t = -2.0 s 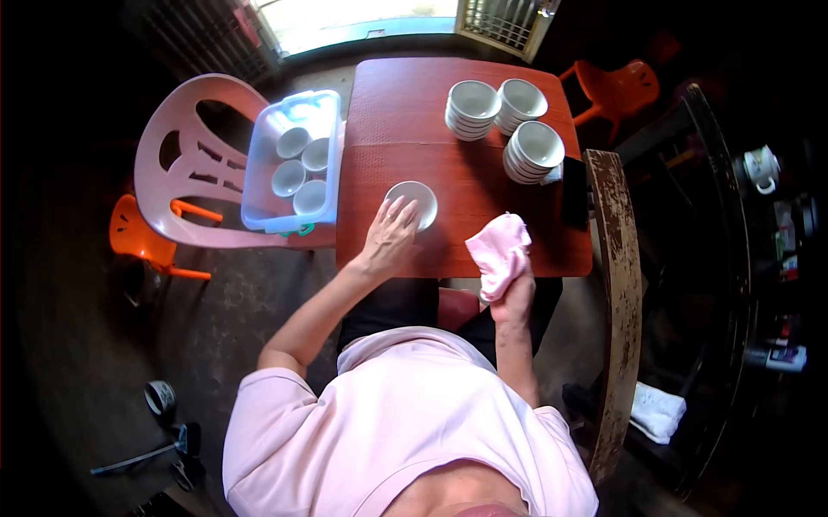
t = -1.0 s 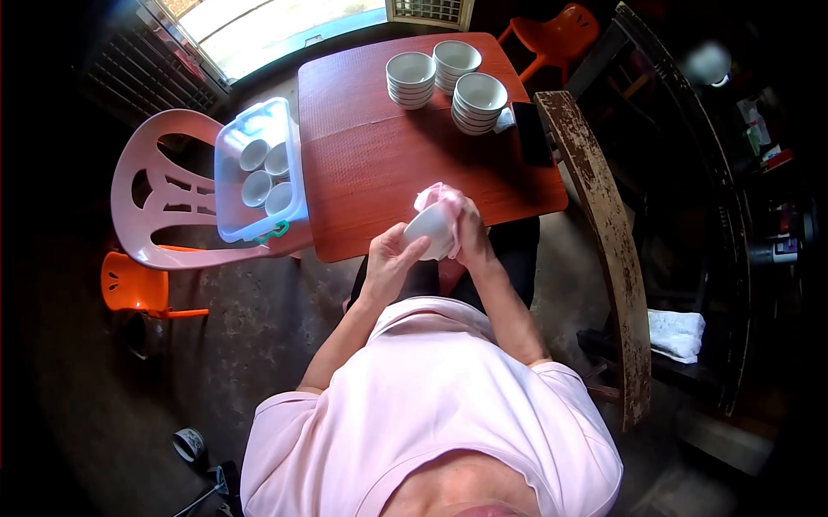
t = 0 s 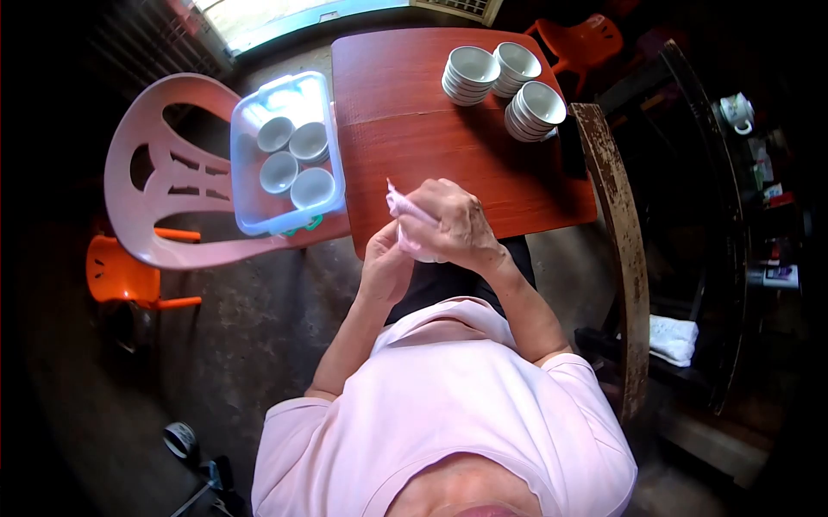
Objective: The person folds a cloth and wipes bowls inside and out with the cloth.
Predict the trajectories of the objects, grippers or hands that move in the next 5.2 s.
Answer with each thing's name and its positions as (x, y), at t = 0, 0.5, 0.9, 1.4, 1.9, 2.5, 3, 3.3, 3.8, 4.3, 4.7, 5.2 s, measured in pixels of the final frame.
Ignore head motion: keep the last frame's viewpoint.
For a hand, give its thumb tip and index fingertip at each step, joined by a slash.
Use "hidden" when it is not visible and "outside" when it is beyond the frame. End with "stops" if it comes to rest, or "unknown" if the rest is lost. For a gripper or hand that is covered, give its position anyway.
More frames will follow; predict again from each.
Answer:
white ceramic bowl: (422, 243) (402, 221) (486, 238) (510, 235) (516, 225) (512, 224) (526, 260) (508, 203) (518, 229) (521, 236) (512, 218) (519, 203)
pink cloth: (410, 217) (408, 182) (470, 221) (530, 206) (540, 195) (530, 195) (519, 245) (525, 175) (540, 204) (542, 205) (527, 180) (539, 191)
left hand: (409, 239)/(421, 221) (380, 234)/(399, 209) (492, 257)/(488, 218) (488, 233)/(505, 208) (518, 255)/(519, 218) (506, 229)/(512, 213) (515, 251)/(516, 217) (521, 245)/(519, 224) (501, 219)/(515, 205) (501, 237)/(513, 218) (503, 222)/(515, 206) (513, 217)/(525, 199)
right hand: (405, 229)/(408, 212) (412, 210)/(404, 176) (481, 226)/(456, 213) (540, 220)/(511, 184) (562, 193)/(522, 180) (549, 189)/(501, 181) (524, 234)/(497, 240) (543, 174)/(507, 160) (554, 183)/(509, 180) (546, 190)/(507, 195) (549, 177)/(502, 174) (554, 185)/(524, 168)

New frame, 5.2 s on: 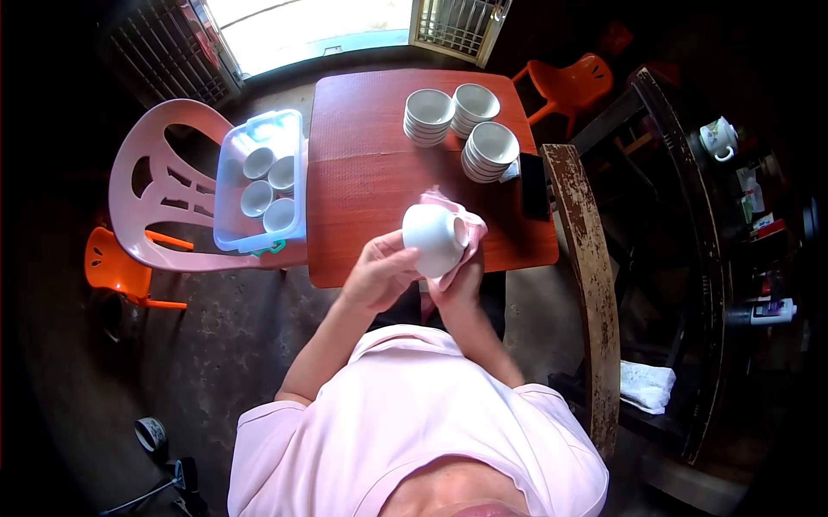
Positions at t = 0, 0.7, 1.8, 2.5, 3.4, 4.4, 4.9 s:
white ceramic bowl: (431, 239) (403, 228) (410, 251) (424, 264) (421, 273) (385, 229) (387, 244)
pink cloth: (461, 229) (412, 225) (404, 243) (426, 229) (411, 250) (378, 272) (368, 285)
left hand: (412, 252)/(432, 236) (405, 262)/(418, 242) (412, 263)/(416, 248) (416, 270)/(421, 257) (428, 275)/(429, 256) (351, 205)/(385, 195) (358, 217)/(403, 225)
right hand: (476, 223)/(447, 206) (415, 235)/(418, 209) (404, 248)/(400, 232) (428, 217)/(434, 229) (407, 243)/(428, 245) (373, 277)/(375, 256) (379, 300)/(373, 267)

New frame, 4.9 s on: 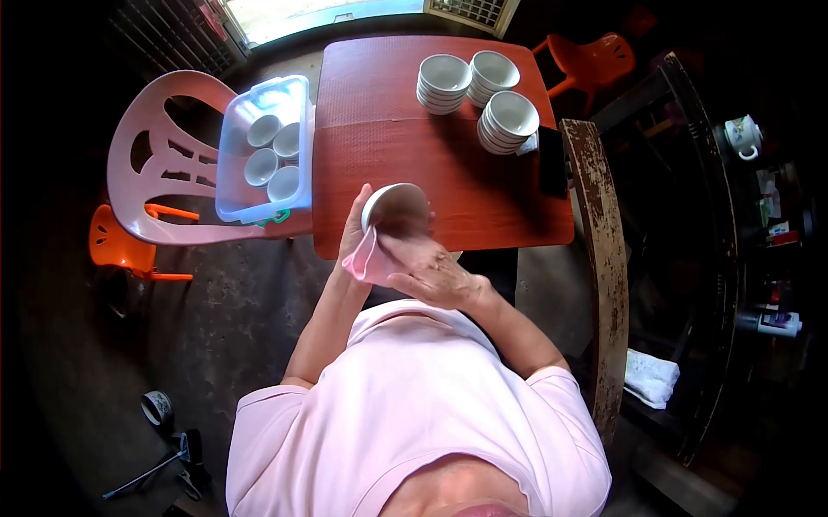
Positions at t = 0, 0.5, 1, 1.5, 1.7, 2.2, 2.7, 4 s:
white ceramic bowl: (396, 216) (390, 203) (389, 212) (379, 217) (382, 214) (376, 212) (377, 211) (380, 205)
pink cloth: (374, 260) (400, 235) (395, 237) (396, 230) (370, 254) (368, 251) (390, 245) (370, 241)
left hand: (365, 186)/(413, 196) (377, 193)/(385, 174) (358, 182)/(398, 188) (357, 182)/(394, 189) (361, 184)/(399, 188) (354, 182)/(395, 188) (351, 176)/(392, 182) (346, 189)/(384, 187)
right hand: (385, 277)/(379, 241) (398, 240)/(391, 218) (400, 241)/(388, 225) (386, 248)/(379, 225) (376, 275)/(367, 244) (377, 266)/(364, 236) (379, 251)/(377, 229) (369, 259)/(367, 230)

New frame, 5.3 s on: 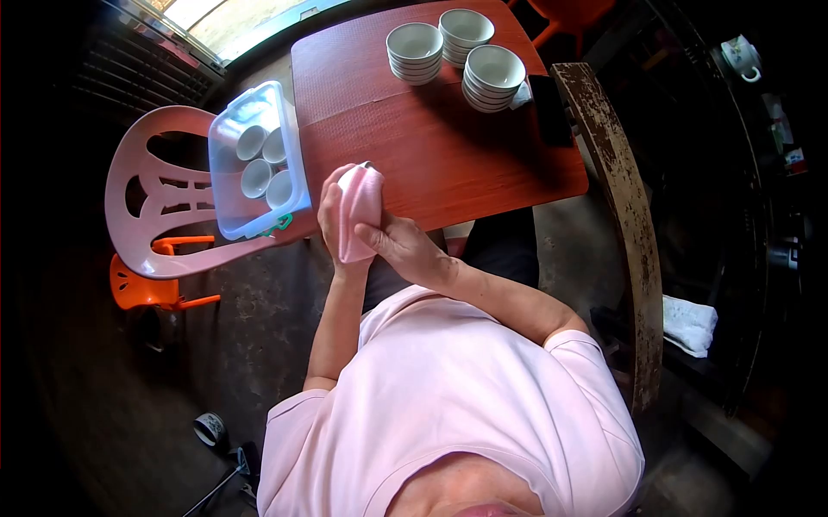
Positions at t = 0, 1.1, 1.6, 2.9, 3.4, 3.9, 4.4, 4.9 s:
white ceramic bowl: (358, 194) (376, 195) (394, 191) (405, 222) (422, 210) (437, 218) (430, 214) (398, 209)
pink cloth: (360, 212) (375, 231) (426, 181) (446, 157) (445, 186) (455, 190) (451, 186) (394, 229)
left hand: (339, 192)/(346, 170) (342, 181)/(370, 169) (414, 230)/(388, 161) (389, 219)/(404, 202) (418, 242)/(426, 220) (428, 264)/(434, 238) (424, 257)/(432, 239) (375, 199)/(391, 180)
right hand: (356, 241)/(353, 226) (372, 243)/(376, 214) (425, 185)/(416, 190) (462, 140)/(439, 138) (425, 175)/(404, 185) (426, 179)/(423, 189) (427, 190)/(414, 184) (381, 203)/(379, 171)

